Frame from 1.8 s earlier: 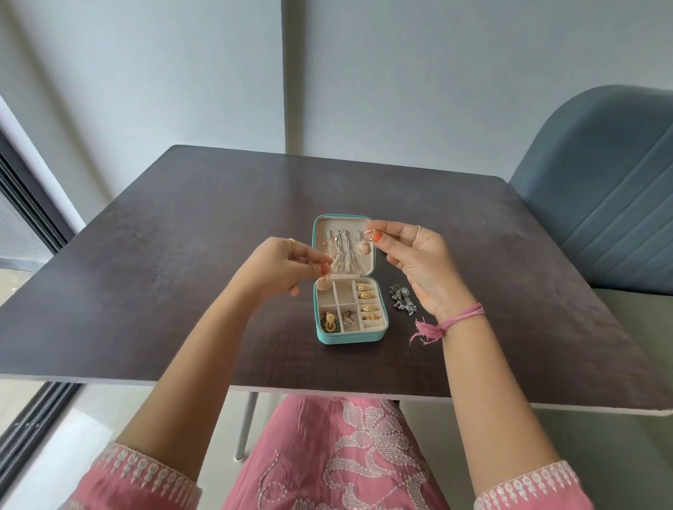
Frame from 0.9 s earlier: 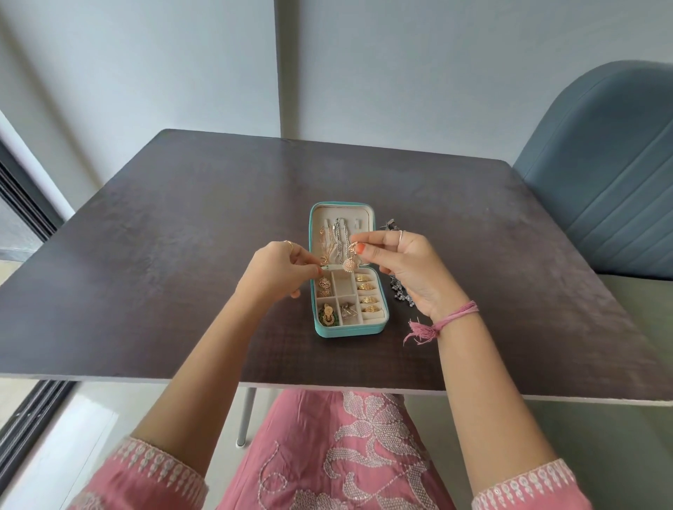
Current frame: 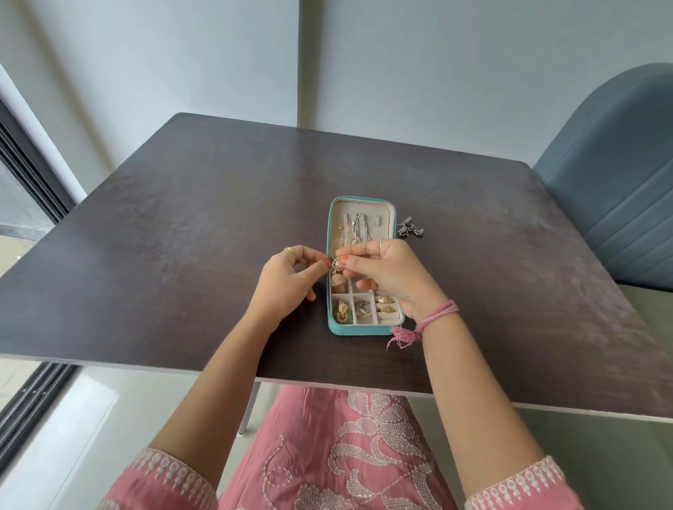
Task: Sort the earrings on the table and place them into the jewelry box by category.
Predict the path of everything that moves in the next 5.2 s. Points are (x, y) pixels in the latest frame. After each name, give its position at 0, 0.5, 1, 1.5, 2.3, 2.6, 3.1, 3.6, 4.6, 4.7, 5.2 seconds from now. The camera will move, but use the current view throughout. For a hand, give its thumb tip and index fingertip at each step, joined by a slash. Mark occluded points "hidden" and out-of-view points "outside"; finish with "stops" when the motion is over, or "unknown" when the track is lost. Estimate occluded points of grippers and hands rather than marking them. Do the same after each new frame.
silver dangling earring: (416, 290) (416, 290) (416, 290) (416, 290) (416, 290) (416, 290) (416, 290) (417, 289) (396, 249) (393, 253) (368, 304)
silver dangling earring: (423, 294) (423, 294) (423, 294) (423, 294) (423, 294) (423, 294) (423, 294) (427, 293) (425, 246) (415, 242) (401, 255)
left hand: (325, 260)/(326, 262) (325, 258)/(326, 262) (325, 258)/(326, 262) (325, 259)/(327, 262) (321, 253)/(324, 256) (371, 256)/(371, 257) (408, 266)/(405, 267) (407, 264)/(413, 270) (405, 228)/(404, 222) (397, 237)/(398, 231) (378, 288)/(381, 283)
right hand: (343, 262)/(338, 255) (349, 265)/(342, 259) (346, 266)/(348, 268) (346, 265)/(348, 267) (373, 245)/(374, 245) (433, 227)/(435, 231) (425, 277)/(425, 275) (429, 273)/(423, 272) (434, 218)/(434, 209) (426, 223)/(426, 212) (413, 238)/(412, 226)

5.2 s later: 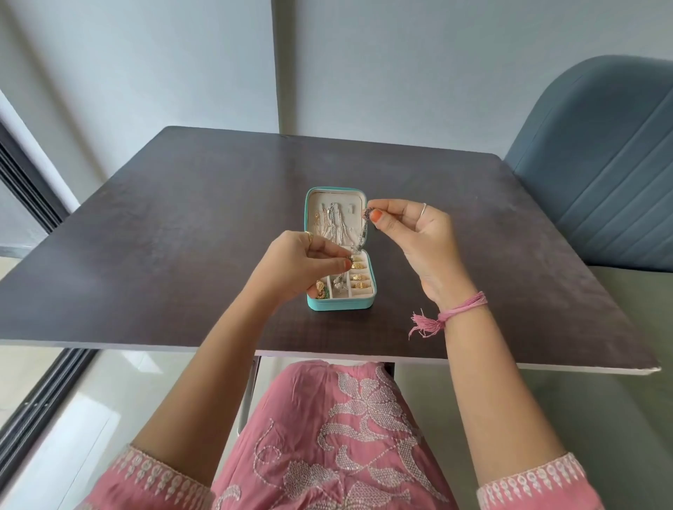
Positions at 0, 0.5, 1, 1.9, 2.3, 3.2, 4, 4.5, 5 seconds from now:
silver dangling earring: (364, 229) (356, 242) (342, 267) (342, 283) stops
dark silver dangling earring: (379, 216) (379, 216) (379, 216) (379, 216) (379, 216) (379, 216) (379, 216) (381, 215) (388, 184)
dark silver dangling earring: (391, 218) (391, 218) (391, 218) (391, 218) (391, 218) (391, 218) (391, 218) (392, 214) (409, 180)
left hand: (347, 262)/(350, 259) (343, 274)/(346, 273) (297, 238)/(303, 238) (297, 245)/(304, 246) (296, 245)/(303, 245) (370, 179)/(375, 181) (382, 213)/(368, 212) (386, 203)/(382, 206) (397, 164)/(398, 164)
right hand: (374, 214)/(372, 203) (366, 225)/(362, 214) (351, 250)/(346, 241) (349, 266)/(345, 258) (339, 275)/(340, 267) (406, 211)/(408, 212) (381, 202)/(386, 213) (387, 204)/(387, 205) (416, 157)/(409, 152)

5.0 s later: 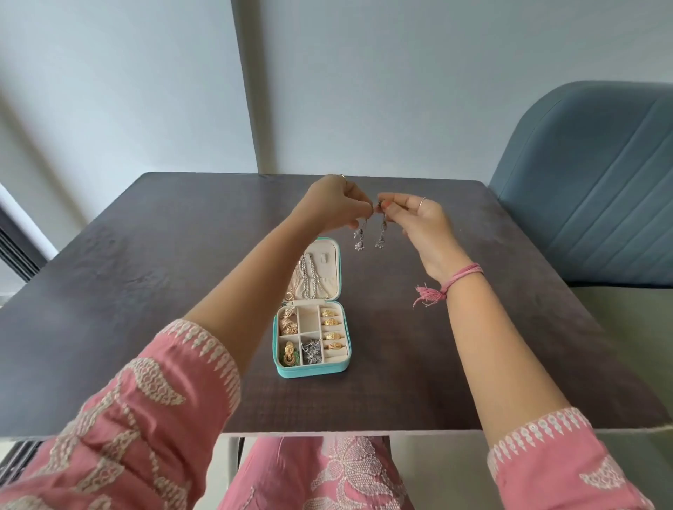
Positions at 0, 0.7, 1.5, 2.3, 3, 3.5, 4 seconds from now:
dark silver dangling earring: (360, 233) (343, 262) (314, 314) (309, 325) stops
dark silver dangling earring: (382, 227) (360, 247) (354, 279) (328, 293) (307, 314) (310, 320) (310, 320)
left hand: (367, 212)/(368, 211) (344, 237)/(347, 233) (309, 294)/(313, 288) (285, 285)/(291, 282) (255, 287)/(257, 283) (251, 289)/(255, 284) (238, 275)/(256, 267)
right hand: (387, 203)/(380, 198) (365, 223)/(358, 215) (362, 256)/(357, 246) (334, 275)/(328, 267) (306, 297)/(301, 290) (306, 305)/(302, 303) (362, 255)/(357, 249)

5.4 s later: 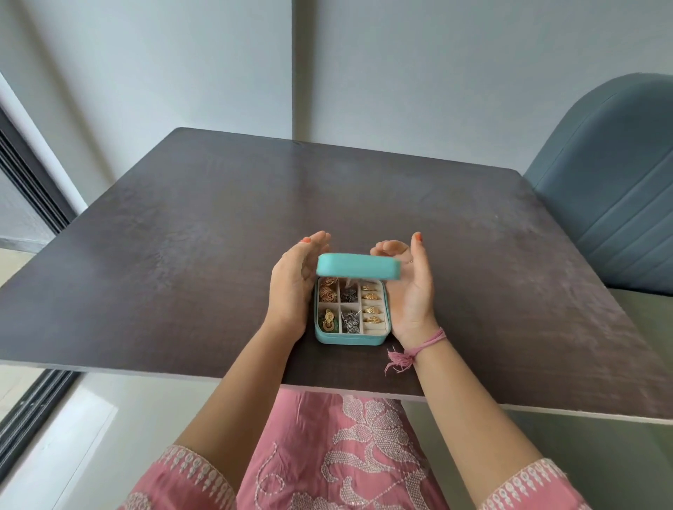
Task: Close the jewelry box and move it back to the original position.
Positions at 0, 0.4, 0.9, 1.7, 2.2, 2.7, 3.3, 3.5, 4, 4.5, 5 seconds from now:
left hand: (311, 245)/(327, 237) (339, 272)/(332, 250) (342, 276)/(331, 253) (315, 275)/(337, 274) (299, 287)/(313, 284) (319, 348)/(322, 342) (326, 353)/(336, 265) (328, 341)/(340, 270) (335, 336)/(342, 269) (335, 336)/(341, 272) (337, 340)/(334, 263)
right hand: (412, 235)/(381, 251) (395, 239)/(379, 251) (350, 320)/(369, 269) (343, 341)/(367, 267) (342, 338)/(369, 266) (342, 338)/(370, 268) (333, 354)/(343, 348) (321, 344)/(338, 353) (399, 344)/(402, 354) (387, 267)/(386, 275) (373, 255)/(366, 249)

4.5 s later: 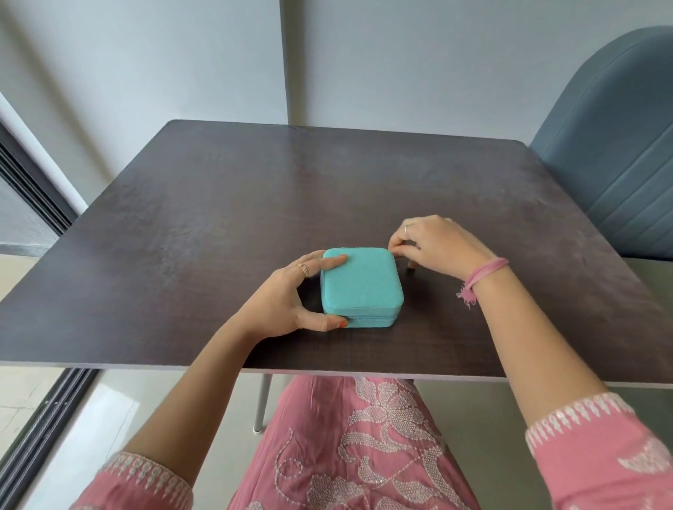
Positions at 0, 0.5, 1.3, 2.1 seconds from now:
turquoise jewelry box: (362, 287) (361, 286) (345, 272) (183, 168)
left hand: (345, 320)/(347, 255) (347, 324)/(340, 247) (302, 273)/(303, 251) (152, 167)/(171, 160)
right hand: (393, 248)/(392, 256) (378, 236)/(371, 232) (371, 262)/(369, 248) (212, 158)/(198, 166)

